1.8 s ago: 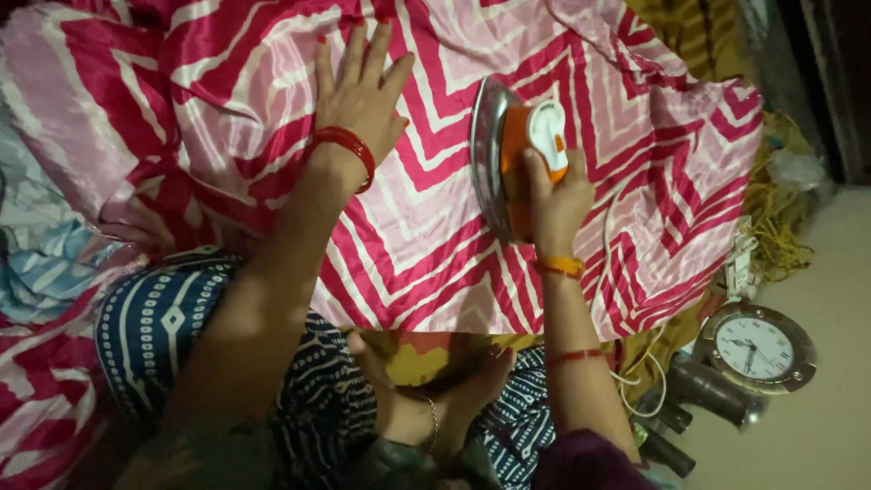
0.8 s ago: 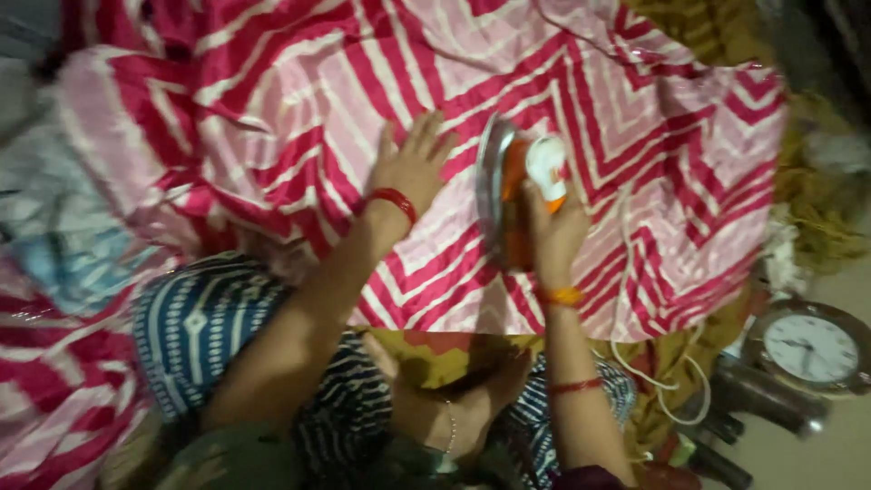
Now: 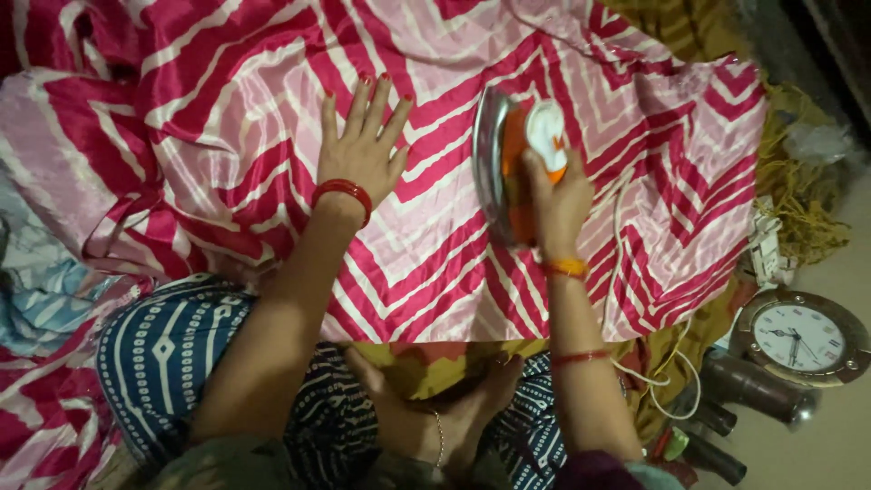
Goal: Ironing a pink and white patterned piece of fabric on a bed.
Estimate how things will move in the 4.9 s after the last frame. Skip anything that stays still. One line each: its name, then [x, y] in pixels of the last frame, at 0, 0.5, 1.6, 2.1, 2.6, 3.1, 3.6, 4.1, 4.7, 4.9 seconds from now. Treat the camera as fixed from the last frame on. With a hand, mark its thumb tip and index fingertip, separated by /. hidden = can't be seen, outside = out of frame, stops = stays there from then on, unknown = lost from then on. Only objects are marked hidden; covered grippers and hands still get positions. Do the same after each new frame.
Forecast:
orange and white clothes iron: [519, 165] [551, 192] [588, 235] [639, 177] [608, 255] [652, 192] [570, 261] [615, 173] [540, 245] [550, 218]
left hand: [408, 143]/[407, 93] [404, 142]/[401, 91] [393, 184]/[385, 132] stops
right hand: [529, 153]/[551, 154] [561, 183]/[586, 187] [599, 224]/[622, 225] [660, 159]/[676, 164] [622, 246]/[636, 252] [677, 172]/[683, 177] [580, 255]/[597, 260] [629, 154]/[645, 161] [550, 239]/[571, 243] [558, 213]/[581, 218]

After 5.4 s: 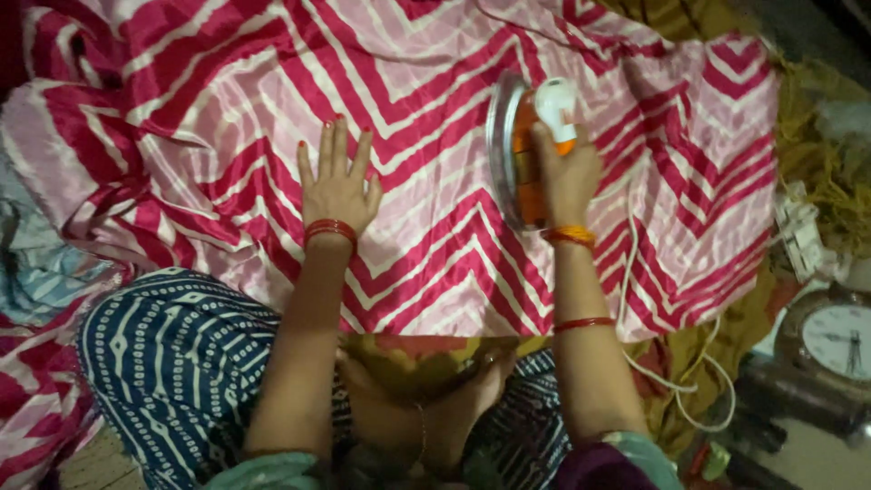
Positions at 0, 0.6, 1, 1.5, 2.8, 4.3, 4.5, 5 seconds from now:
orange and white clothes iron: [529, 150] [460, 198] [465, 121] [429, 270] [384, 289] [344, 122] [342, 145] [415, 225]
left hand: [375, 176]/[367, 129] [349, 188]/[340, 141] [351, 187]/[340, 138] [355, 198]/[342, 155] [309, 234]/[290, 145] [294, 116]/[291, 100] [296, 121]/[291, 105] [345, 161]/[352, 125]
right hand: [538, 124]/[560, 130] [461, 198]/[491, 200] [462, 98]/[491, 107] [430, 276]/[454, 264] [389, 304]/[415, 282] [338, 102]/[375, 105] [340, 124]/[375, 125] [423, 221]/[448, 226]

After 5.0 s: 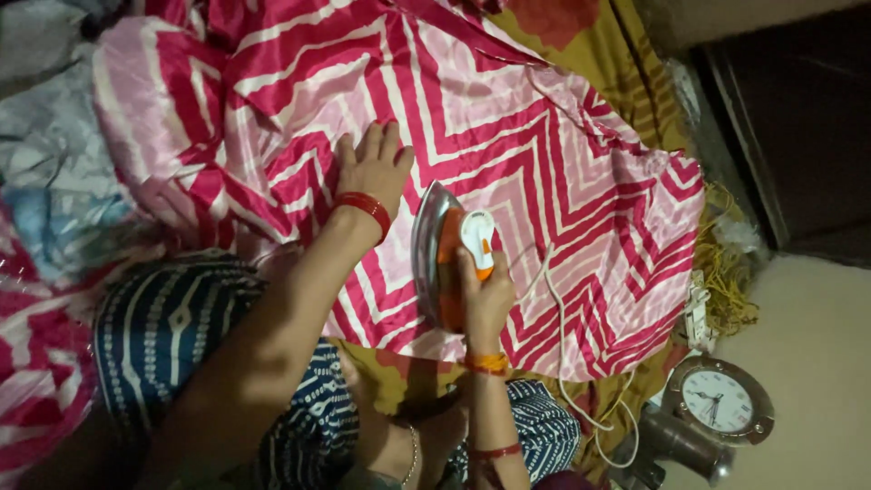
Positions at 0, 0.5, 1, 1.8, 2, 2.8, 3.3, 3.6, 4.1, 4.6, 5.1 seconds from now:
orange and white clothes iron: [450, 253] [512, 163] [471, 256] [510, 186] [499, 239] [560, 170] [543, 247] [583, 210] [586, 242] [595, 258] [627, 216]
left hand: [390, 178]/[404, 146] [404, 188]/[419, 129] [403, 191]/[413, 132] [407, 192]/[422, 130] [404, 191]/[418, 131] [398, 166]/[419, 123] [477, 214]/[491, 175] [487, 171]/[490, 126] [484, 179]/[489, 135] [464, 203]/[468, 159] [464, 201]/[465, 156]
right hand: [464, 251]/[479, 260] [529, 143]/[538, 151] [483, 253]/[497, 263] [526, 173]/[541, 179] [511, 227]/[521, 230] [583, 153]/[584, 162] [561, 237]/[567, 244] [596, 198]/[612, 205] [607, 229]/[615, 244] [613, 246]/[625, 247] [648, 205]/[644, 212]

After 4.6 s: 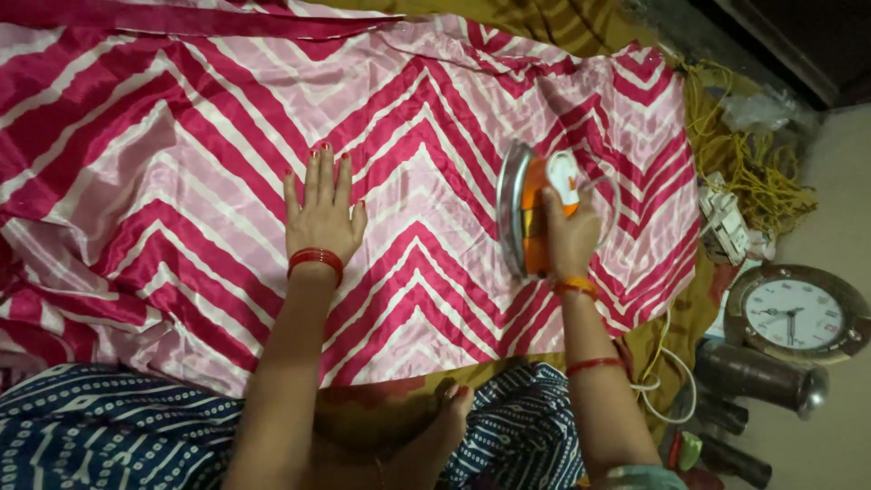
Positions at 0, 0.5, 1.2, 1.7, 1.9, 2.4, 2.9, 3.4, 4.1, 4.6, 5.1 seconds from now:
orange and white clothes iron: [535, 208] [559, 146] [517, 193] [517, 143] [486, 188] [450, 167] [429, 138] [397, 228] [382, 131] [334, 206] [293, 119]
left hand: [358, 202]/[341, 154] [357, 200]/[338, 152] [355, 203]/[338, 155] [357, 202]/[342, 155] [359, 203]/[342, 157] [362, 202]/[344, 158] [356, 208]/[340, 160] [296, 224]/[275, 175] [296, 211]/[273, 161] [201, 152]/[180, 99] [204, 152]/[172, 98]
right hand: [545, 189]/[569, 184] [575, 126]/[582, 134] [525, 176]/[546, 178] [525, 114]/[542, 126] [496, 167]/[513, 169] [455, 151]/[477, 157] [432, 111]/[457, 119] [397, 221]/[429, 217] [379, 104]/[410, 105] [337, 205]/[375, 196] [281, 94]/[322, 92]

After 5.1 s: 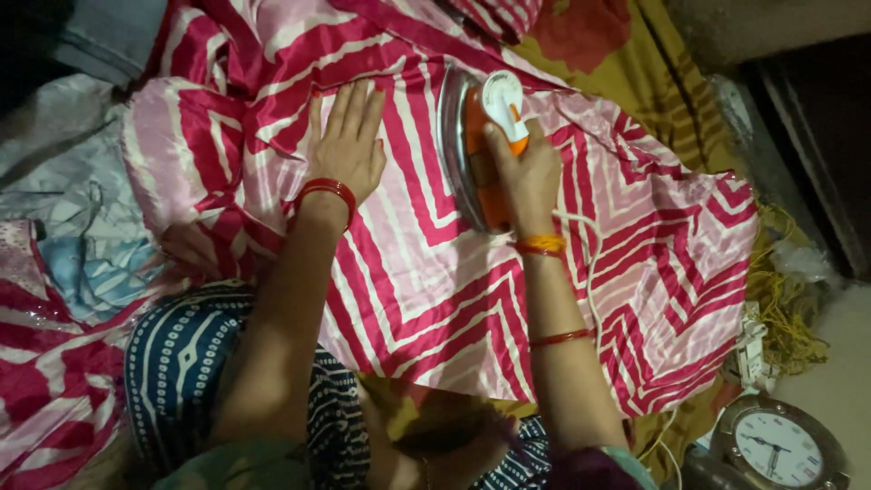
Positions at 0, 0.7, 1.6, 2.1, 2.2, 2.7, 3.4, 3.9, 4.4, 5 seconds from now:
orange and white clothes iron: [482, 147] [432, 141] [389, 147] [376, 208] [373, 231] [381, 183] [401, 186] [426, 263] [485, 199] [495, 262]
left hand: [378, 140]/[375, 89] [369, 137]/[368, 85] [334, 75]/[339, 49] [336, 93]/[342, 67] [344, 96]/[347, 69] [340, 100]/[343, 80] [362, 113]/[362, 95] [396, 176]/[384, 138] [411, 193]/[404, 140] [424, 206]/[423, 157]
right hand: [489, 127]/[512, 134] [437, 124]/[468, 133] [393, 136]/[427, 146] [378, 210]/[410, 205] [373, 236]/[406, 229] [386, 175]/[409, 179] [413, 180]/[424, 183] [441, 261]/[456, 258] [511, 183]/[518, 192] [513, 258]/[520, 261]

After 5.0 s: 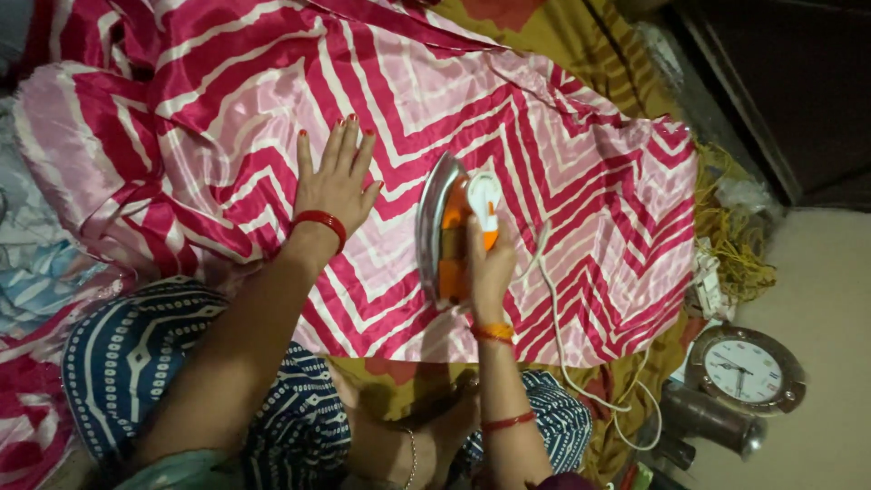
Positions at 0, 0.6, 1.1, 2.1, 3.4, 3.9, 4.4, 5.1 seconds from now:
orange and white clothes iron: [457, 227] [480, 204] [480, 251] [529, 292] [584, 270] [611, 228] [554, 316] [579, 280]
left hand: [379, 181]/[371, 131] [379, 181]/[372, 132] [375, 203]/[366, 155] [400, 213]/[394, 171] [445, 237]/[442, 194] [446, 236]/[444, 192] [428, 257]/[428, 215] [413, 279]/[416, 234]
right hand: [474, 219]/[481, 223] [500, 192]/[502, 185] [498, 241]/[505, 243] [546, 285]/[554, 284] [606, 259]/[610, 264] [633, 214]/[633, 223] [571, 312]/[574, 312] [600, 271]/[611, 268]

